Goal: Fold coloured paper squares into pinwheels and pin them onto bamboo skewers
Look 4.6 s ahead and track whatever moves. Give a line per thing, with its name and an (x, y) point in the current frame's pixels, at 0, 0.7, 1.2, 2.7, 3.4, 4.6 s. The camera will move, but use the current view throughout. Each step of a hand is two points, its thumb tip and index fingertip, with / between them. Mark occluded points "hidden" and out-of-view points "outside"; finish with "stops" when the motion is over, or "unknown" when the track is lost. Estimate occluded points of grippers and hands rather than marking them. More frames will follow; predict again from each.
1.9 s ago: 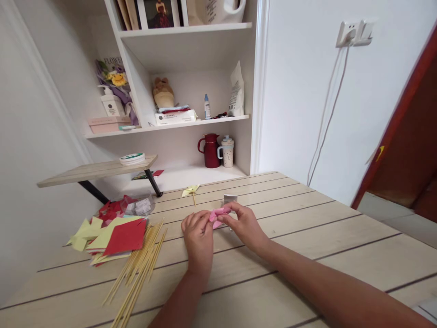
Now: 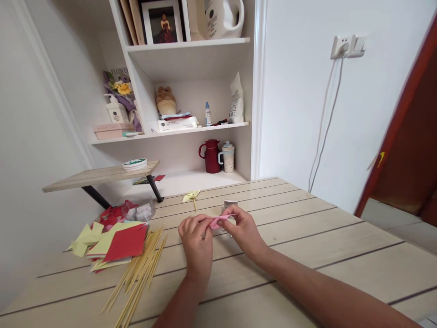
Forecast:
pink paper pinwheel: (218, 221) (222, 232) (222, 231) (225, 231) (225, 229) (230, 213)
left hand: (208, 223)/(215, 222) (212, 225)/(217, 224) (212, 225)/(220, 226) (217, 227)/(221, 225) (215, 228)/(221, 231) (212, 224)/(206, 213)
right hand: (218, 219)/(222, 220) (225, 226)/(222, 230) (225, 226)/(220, 228) (229, 226)/(226, 230) (226, 226)/(224, 230) (233, 212)/(235, 212)

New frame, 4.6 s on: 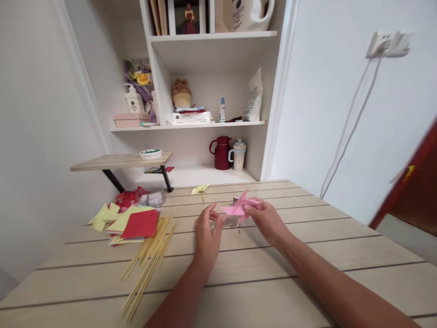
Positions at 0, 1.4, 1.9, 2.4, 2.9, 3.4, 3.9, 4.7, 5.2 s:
pink paper pinwheel: (240, 208) (252, 198) (252, 200) (248, 204) stops
short bamboo skewer: hidden hidden hidden hidden hidden hidden (171, 221) (180, 240) (182, 235)
left hand: (220, 217)/(216, 206) (145, 228)/(158, 222) (119, 228)/(129, 226) (155, 239)/(153, 245) (167, 229)/(163, 233) (168, 226)/(165, 226) (173, 236)/(174, 241) (174, 239)/(175, 240) (180, 245)/(180, 248)
right hand: (243, 207)/(244, 208) (257, 199)/(258, 198) (255, 200)/(256, 199) (252, 203)/(252, 203) stops

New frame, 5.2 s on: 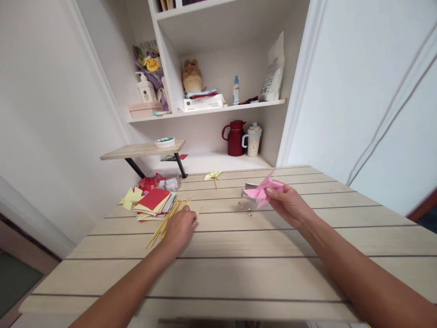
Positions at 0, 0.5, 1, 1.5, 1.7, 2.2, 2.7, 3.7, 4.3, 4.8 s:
pink paper pinwheel: (261, 190) (261, 192) (261, 190) (253, 189) (254, 187) (267, 181) (261, 185) (254, 190) (253, 201) (254, 207)
short bamboo skewer: (197, 215) (203, 214) (225, 217) (239, 211) (240, 210) (239, 214) (240, 211) (229, 195) (223, 190) (234, 195)
left hand: (196, 223)/(196, 225) (202, 214)/(202, 213) (224, 215)/(225, 219) (238, 207)/(239, 208) (240, 212)/(240, 210) (235, 219)/(238, 221) (235, 212)/(237, 215) (230, 200)/(236, 206) (224, 195)/(226, 196) (235, 198)/(239, 203)
right hand: (266, 189)/(265, 190) (265, 190)/(265, 189) (266, 189)/(264, 188) (257, 188)/(257, 188) (257, 187)/(258, 186) (268, 181)/(269, 179) (264, 186)/(263, 183) (258, 191)/(260, 191) (264, 197)/(256, 200) (260, 203)/(260, 204)

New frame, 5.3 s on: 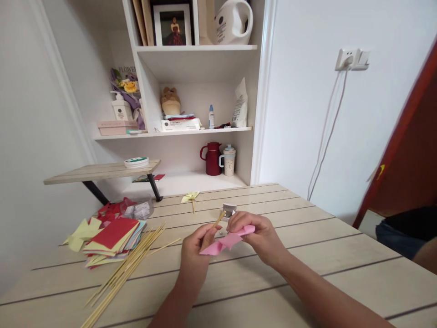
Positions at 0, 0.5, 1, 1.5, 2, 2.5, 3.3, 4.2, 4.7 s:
short bamboo skewer: (216, 224) (226, 229) (223, 228) (220, 225) (219, 223) (219, 222) (222, 225) (223, 228) (225, 227)
left hand: (216, 228)/(221, 231) (212, 242)/(226, 233) (219, 237)/(228, 235) (222, 230)/(226, 245) (221, 226)/(218, 237) (219, 226)/(220, 240) (218, 242)/(225, 233) (210, 242)/(220, 233) (220, 237)/(225, 250)

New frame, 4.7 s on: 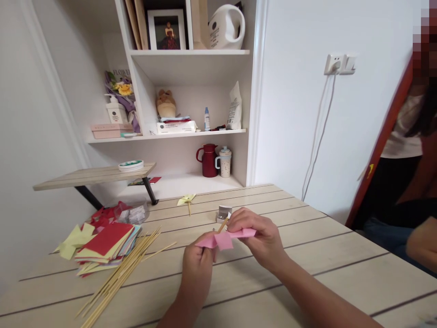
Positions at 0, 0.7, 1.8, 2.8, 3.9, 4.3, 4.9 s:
pink paper pinwheel: (224, 239) (224, 238) (224, 237) (224, 239) (229, 245) (229, 249) (227, 243)
short bamboo skewer: (220, 230) (221, 227) (224, 228) (222, 228) (223, 236) stops
left hand: (214, 240)/(220, 254) (220, 237)/(222, 250) (219, 240)/(224, 242) (212, 243)/(218, 233) (201, 245)/(215, 239) (204, 249)/(214, 239) (205, 243)/(214, 239)
right hand: (234, 234)/(229, 234) (234, 231)/(230, 232) (234, 229)/(230, 231) (234, 230)/(230, 232) (237, 237)/(243, 235) (237, 238)/(233, 234) (236, 234)/(231, 232)

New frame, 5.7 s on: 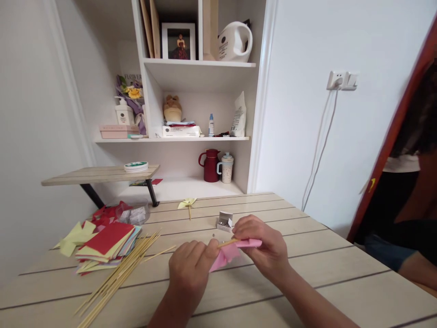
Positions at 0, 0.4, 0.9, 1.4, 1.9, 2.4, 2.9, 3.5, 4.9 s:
pink paper pinwheel: (231, 251) (229, 250) (229, 248) (221, 225) (190, 213) (189, 212) (191, 214) (197, 186) (201, 199)
short bamboo skewer: (225, 243) (225, 242) (224, 240) (211, 230) (192, 248) (198, 246) (200, 247) (203, 202) (205, 205)
left hand: (209, 249)/(217, 243) (209, 247)/(218, 244) (215, 246)/(219, 240) (204, 238)/(208, 234) (197, 227)/(196, 224) (195, 225)/(197, 222) (197, 226)/(200, 225) (189, 230)/(193, 227) (206, 247)/(213, 252)
right hand: (238, 242)/(235, 241) (237, 238)/(235, 240) (235, 240)/(231, 233) (230, 238)/(236, 209) (220, 231)/(219, 224) (202, 256)/(203, 256) (202, 262)/(208, 267) (208, 211)/(210, 216) (210, 207)/(213, 204)

